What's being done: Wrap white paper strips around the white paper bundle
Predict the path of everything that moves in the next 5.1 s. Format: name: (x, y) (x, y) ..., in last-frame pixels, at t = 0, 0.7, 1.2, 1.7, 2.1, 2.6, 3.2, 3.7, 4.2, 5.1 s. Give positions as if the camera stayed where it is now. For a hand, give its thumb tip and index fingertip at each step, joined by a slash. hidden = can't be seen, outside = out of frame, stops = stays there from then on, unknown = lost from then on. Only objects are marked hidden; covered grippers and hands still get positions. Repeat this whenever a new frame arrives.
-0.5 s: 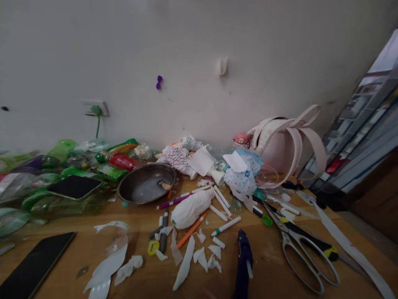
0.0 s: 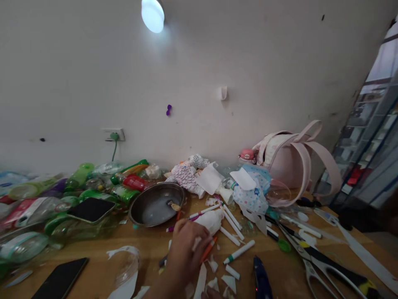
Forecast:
white paper bundle: (210, 222) (195, 232) (203, 207) (198, 207) (198, 215) (202, 213) (202, 213) (196, 219) (196, 221) (192, 220)
left hand: (203, 231)/(202, 236) (187, 225)/(190, 229) (175, 219)/(183, 218) (189, 219)/(188, 219) (188, 220)/(186, 220) (184, 216)/(182, 219) (188, 216)/(189, 224) (185, 214)/(185, 225) (184, 214)/(186, 225) (186, 218)/(193, 216)

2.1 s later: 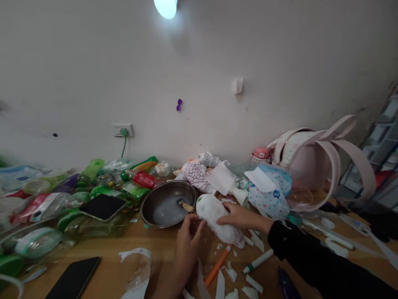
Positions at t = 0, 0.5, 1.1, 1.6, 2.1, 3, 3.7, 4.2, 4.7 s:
white paper bundle: (219, 219) (223, 218) (224, 218) (220, 226) (221, 229) (217, 228) (212, 236) (211, 236) (216, 245)
left hand: (203, 222)/(200, 222) (199, 218)/(197, 221) (204, 219)/(205, 226) (201, 217)/(200, 228) (200, 216)/(201, 228) (202, 221)/(209, 218) (216, 230)/(205, 219) (213, 230)/(208, 221) (213, 232)/(213, 227)
right hand: (218, 223)/(215, 210) (221, 217)/(220, 211) (223, 217)/(221, 214) (220, 218)/(219, 224) (219, 219)/(218, 227) (218, 214)/(207, 226) (214, 223)/(215, 223) (231, 209)/(229, 213) (235, 234)/(207, 215)

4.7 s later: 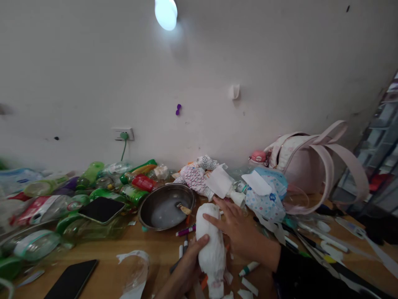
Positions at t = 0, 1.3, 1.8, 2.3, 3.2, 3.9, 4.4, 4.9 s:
white paper bundle: (211, 245) hidden (197, 245) (201, 241) (207, 242) (205, 244) stops
right hand: (231, 236)/(203, 217) (226, 240)/(203, 218) (228, 234)/(204, 213) (225, 232)/(203, 217) (228, 238)/(205, 217) (229, 242)/(202, 229) (226, 242)/(201, 235) (230, 250)/(203, 236)

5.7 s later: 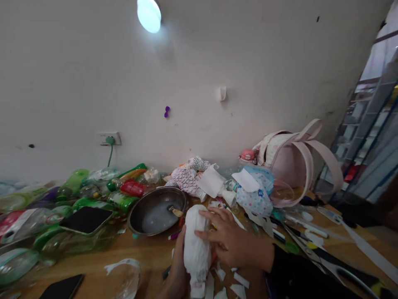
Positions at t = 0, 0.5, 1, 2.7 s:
white paper bundle: (197, 246) (202, 245) (206, 243) (192, 250)
white tissue strip: (246, 180) (242, 177) (241, 178) (217, 217)
right hand: (217, 248)/(195, 238) (243, 189)/(245, 185) (241, 187)/(245, 184) (212, 223)/(215, 228)

